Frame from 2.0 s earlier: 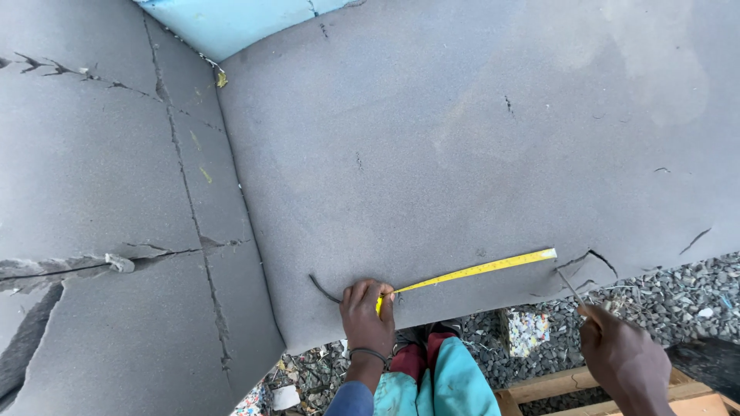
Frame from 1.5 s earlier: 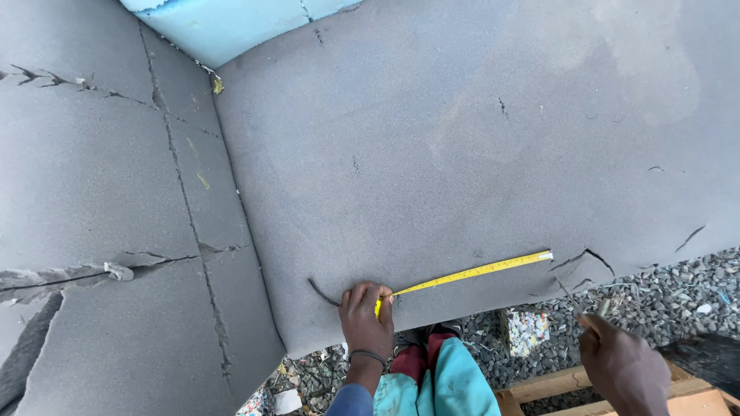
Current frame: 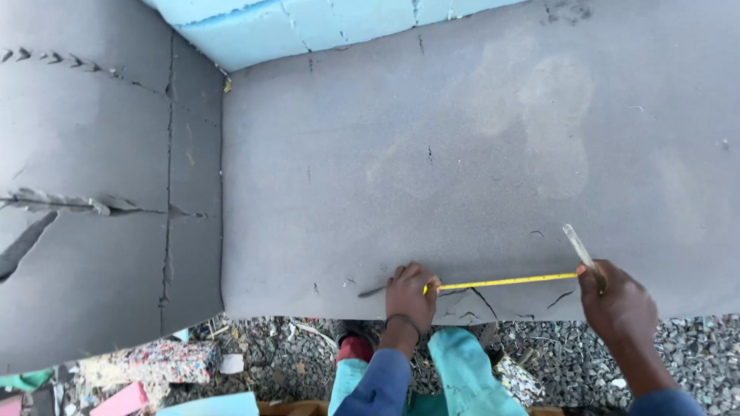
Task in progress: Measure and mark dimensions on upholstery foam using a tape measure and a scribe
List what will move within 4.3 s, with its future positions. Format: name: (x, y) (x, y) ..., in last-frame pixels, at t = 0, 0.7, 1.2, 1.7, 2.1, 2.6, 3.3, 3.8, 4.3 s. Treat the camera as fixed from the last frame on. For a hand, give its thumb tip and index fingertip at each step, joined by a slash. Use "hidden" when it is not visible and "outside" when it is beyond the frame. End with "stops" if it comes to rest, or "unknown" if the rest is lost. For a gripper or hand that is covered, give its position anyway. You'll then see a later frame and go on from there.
yellow tape measure: (499, 282) (517, 279) (513, 278) (511, 277) (511, 276) (514, 276) (512, 275) (510, 278) (511, 268)
metal scribe blade: (587, 259) (609, 281) (614, 304) (610, 305) (617, 314) (622, 325) (611, 296) (627, 340) (650, 352)
right hand: (582, 268)/(587, 280) (615, 294)/(610, 288) (621, 317)/(620, 309) (617, 315)/(615, 304) (630, 332)/(624, 320) (634, 341)/(624, 327) (617, 310)/(611, 297) (640, 359)/(631, 342) (654, 366)/(643, 372)

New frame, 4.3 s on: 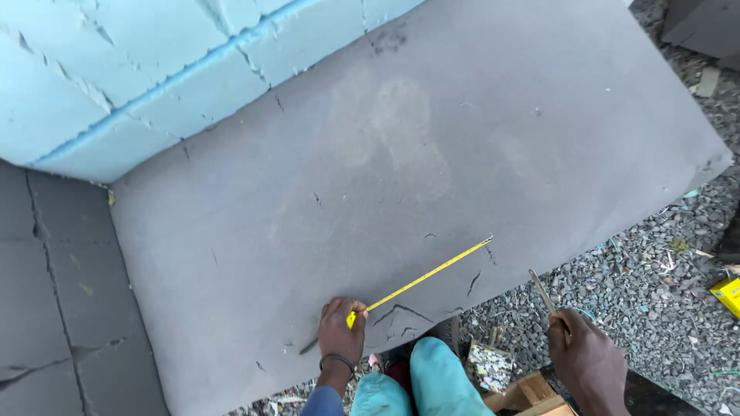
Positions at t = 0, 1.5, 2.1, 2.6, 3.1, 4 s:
yellow tape measure: (423, 277) (556, 217) stops
metal scribe blade: (550, 307) (635, 222) (657, 210) (654, 208) (656, 216) (655, 196)
left hand: (360, 314)/(363, 314) (482, 255)/(488, 252) (482, 254)/(487, 251) (483, 253)/(487, 251) (484, 251)/(488, 251) (487, 249)/(488, 249)
right hand: (556, 320)/(554, 327) (643, 233)/(639, 223) (669, 224)/(660, 206) (666, 218)/(654, 204) (670, 224)/(658, 212) (668, 208)/(657, 197)

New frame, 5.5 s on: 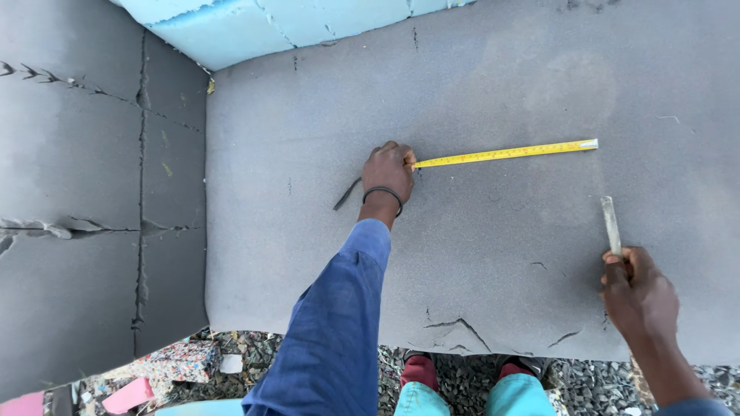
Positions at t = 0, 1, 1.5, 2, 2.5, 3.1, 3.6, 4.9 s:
yellow tape measure: (504, 154) (497, 157) (493, 156) (492, 157) (492, 158) (492, 158) (484, 157) (694, 132)
metal scribe blade: (614, 240) (613, 236) (617, 172) (620, 184) (617, 171) (636, 196) (669, 262) (653, 271)
left hand: (406, 166)/(413, 168) (408, 168)/(413, 168) (410, 170)/(409, 168) (410, 170)/(408, 168) (411, 169)/(410, 168) (411, 170)/(410, 169) (409, 166)/(411, 168) (571, 152)/(577, 152)
right hand: (616, 257)/(607, 259) (619, 259)/(608, 255) (633, 203)/(619, 166) (655, 223)/(628, 188) (655, 203)/(626, 171) (664, 217)/(639, 191) (671, 283)/(659, 288) (669, 283)/(660, 286)

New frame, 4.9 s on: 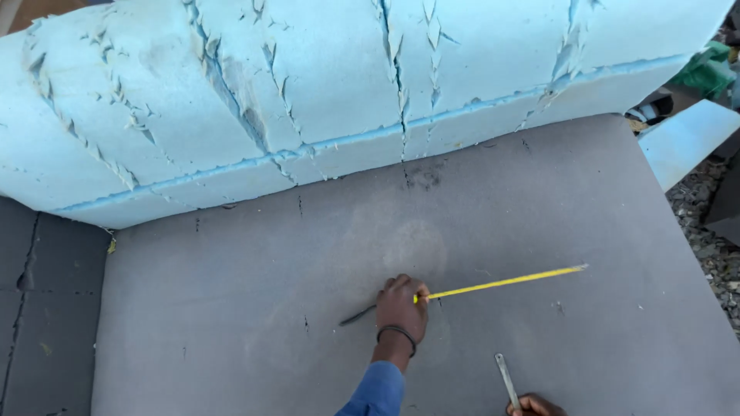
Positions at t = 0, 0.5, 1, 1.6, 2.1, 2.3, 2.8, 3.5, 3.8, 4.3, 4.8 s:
metal scribe blade: (511, 391) (550, 346) (543, 342) (599, 300) (608, 303) (598, 302) (624, 285) (618, 294) (628, 294) (638, 301) (630, 305)
right hand: (523, 402)/(518, 404) (546, 345)/(541, 354) (539, 344)/(535, 356) (594, 304)/(587, 309) (608, 315)/(599, 307) (596, 310)/(586, 310) (641, 302)/(629, 300) (630, 301)/(621, 308) (642, 299)/(633, 306) (660, 304)/(658, 340) (647, 312)/(635, 331)

